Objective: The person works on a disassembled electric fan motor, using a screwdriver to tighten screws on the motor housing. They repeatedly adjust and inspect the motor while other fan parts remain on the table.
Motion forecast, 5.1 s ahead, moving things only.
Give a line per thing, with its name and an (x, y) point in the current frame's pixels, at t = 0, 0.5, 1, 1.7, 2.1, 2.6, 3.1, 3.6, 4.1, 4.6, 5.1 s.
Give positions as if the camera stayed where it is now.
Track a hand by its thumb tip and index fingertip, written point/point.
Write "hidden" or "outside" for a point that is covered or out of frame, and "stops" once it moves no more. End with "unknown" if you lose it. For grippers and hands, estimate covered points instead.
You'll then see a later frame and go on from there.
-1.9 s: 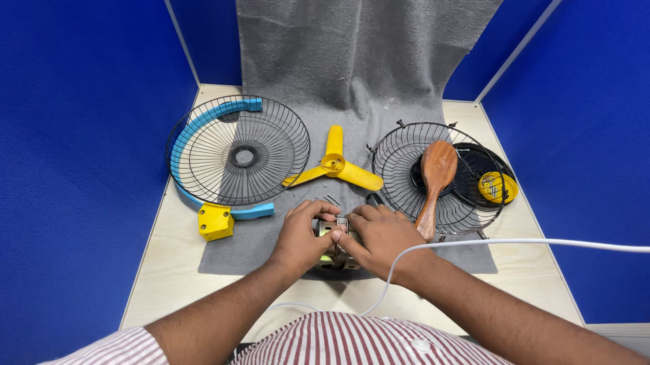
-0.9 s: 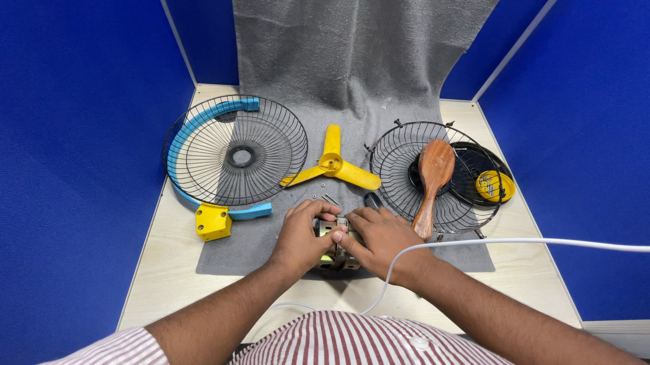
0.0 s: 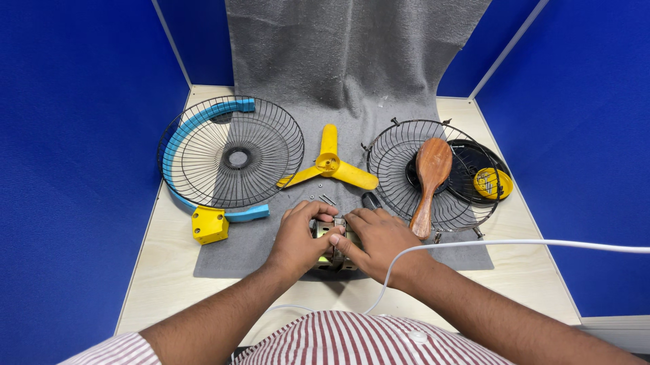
metal fan motor: (336, 245) (337, 244) (336, 244) (336, 243) (335, 244) (335, 243) (337, 243) (338, 237) (344, 231) (346, 234) (350, 240)
long silver bolt: (329, 200) (329, 200) (329, 200) (329, 200) (329, 200) (329, 200) (329, 200) (329, 200) (332, 192) (341, 193) (378, 213)
left hand: (340, 234)/(334, 215) (339, 233)/(334, 213) (340, 232)/(334, 215) (339, 233)/(333, 216) (340, 233)/(334, 216) (339, 233)/(333, 215) (338, 234)/(334, 215) (338, 229)/(329, 213) (340, 234)/(335, 214) (340, 272)/(335, 206) (338, 276)/(331, 210)
right hand: (334, 242)/(349, 221) (340, 237)/(351, 217) (335, 245)/(349, 219) (340, 246)/(353, 222) (335, 248)/(349, 224) (338, 246)/(349, 221) (336, 237)/(348, 223) (351, 200)/(350, 189) (339, 200)/(337, 191) (349, 195)/(350, 190) (380, 216)/(377, 220)

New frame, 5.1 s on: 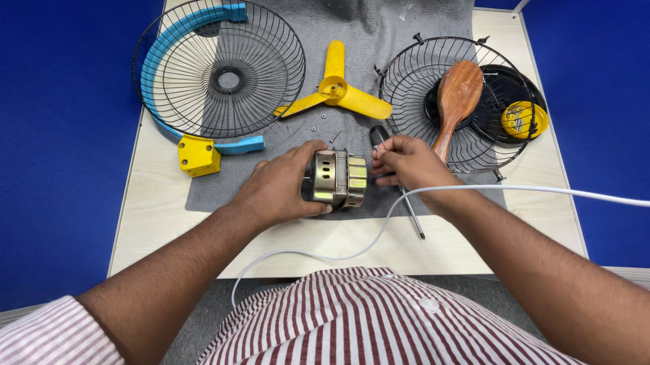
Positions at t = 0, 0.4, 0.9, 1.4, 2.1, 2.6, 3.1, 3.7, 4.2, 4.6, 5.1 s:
metal fan motor: (338, 179) (342, 169) (342, 168) (346, 166) (346, 166) (346, 166) (346, 166) (346, 166) (347, 160) stops
long silver bolt: (375, 150) (379, 147) (378, 149) (377, 147) (326, 178) (328, 177) (329, 174) (334, 170) (341, 176) (337, 173) hidden
left hand: (325, 216)/(322, 145) (340, 175)/(320, 143) (346, 149)/(312, 151) (325, 136)/(311, 119) (314, 180)/(312, 179) (322, 179)/(318, 176) (319, 175)/(318, 175) (327, 173)/(326, 171) (335, 182)/(334, 178) (330, 185)/(328, 172) (335, 192)/(335, 170)
right hand: (378, 154)/(374, 158) (381, 148)/(377, 152) (380, 150)/(376, 153) (384, 155)/(381, 142) (377, 165)/(382, 148) (382, 175)/(385, 166) (380, 183)/(379, 174) (379, 182)/(376, 176) (370, 184)/(372, 164) stops

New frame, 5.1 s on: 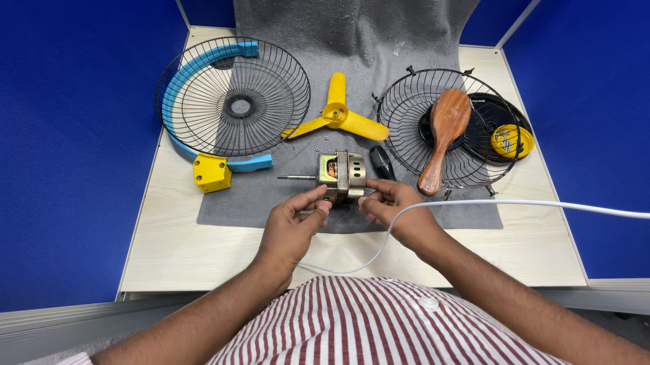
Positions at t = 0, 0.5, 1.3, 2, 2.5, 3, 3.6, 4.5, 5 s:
metal fan motor: (341, 176) (335, 180) (328, 183) (328, 183) (328, 183) (339, 178) (344, 175) stops
small silver nut: (327, 137) (327, 137) (327, 137) (312, 143) (343, 128) (360, 181) (355, 188) stops
left hand: (329, 207)/(328, 187) (322, 209)/(320, 200) (289, 227)/(288, 212) (272, 222)/(275, 212) (299, 197)/(300, 175) (327, 193)/(340, 159) (332, 191)/(342, 159) stops
right hand: (364, 202)/(365, 183) (365, 204)/(360, 190) (329, 154)/(316, 139) (328, 159)/(327, 155) (351, 136)/(350, 131) (362, 187)/(362, 184) (357, 192)/(358, 192) (360, 203)/(361, 183) (364, 213)/(357, 187)

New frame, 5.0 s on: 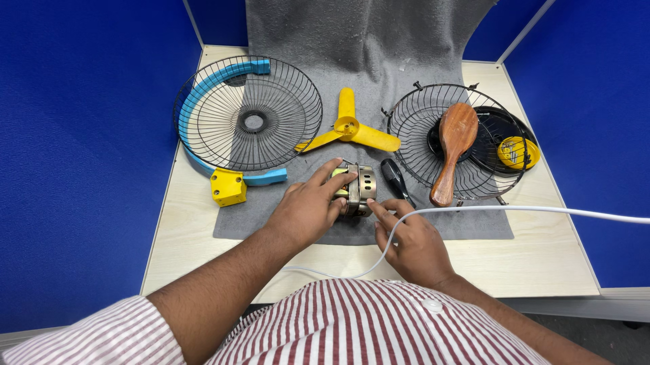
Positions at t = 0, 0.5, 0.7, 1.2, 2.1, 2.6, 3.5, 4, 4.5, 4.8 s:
right hand: (376, 229)/(368, 202) (370, 212)/(370, 201) (368, 212)/(369, 201) (368, 211)/(375, 199) (378, 204)/(380, 204) (385, 197)/(378, 199) (374, 201)/(374, 204) stops

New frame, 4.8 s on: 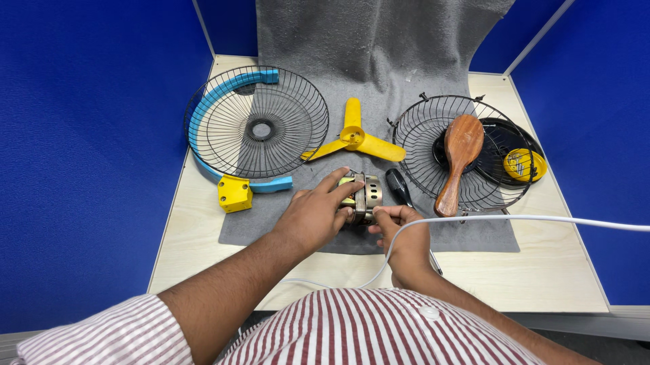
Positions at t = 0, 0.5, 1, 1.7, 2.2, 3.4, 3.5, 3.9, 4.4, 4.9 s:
small silver nut: (375, 210) (372, 212) (370, 209) (353, 279) (345, 280) (374, 203) (374, 203) (368, 209) stops
right hand: (375, 209)/(375, 211) (374, 213)/(374, 215) (369, 211)/(370, 211) (383, 258)/(388, 245) (352, 288)/(348, 276) (373, 205)/(373, 205) (374, 203)/(374, 205) (370, 209)/(374, 213) (370, 211)/(369, 212) (367, 214)/(370, 216)

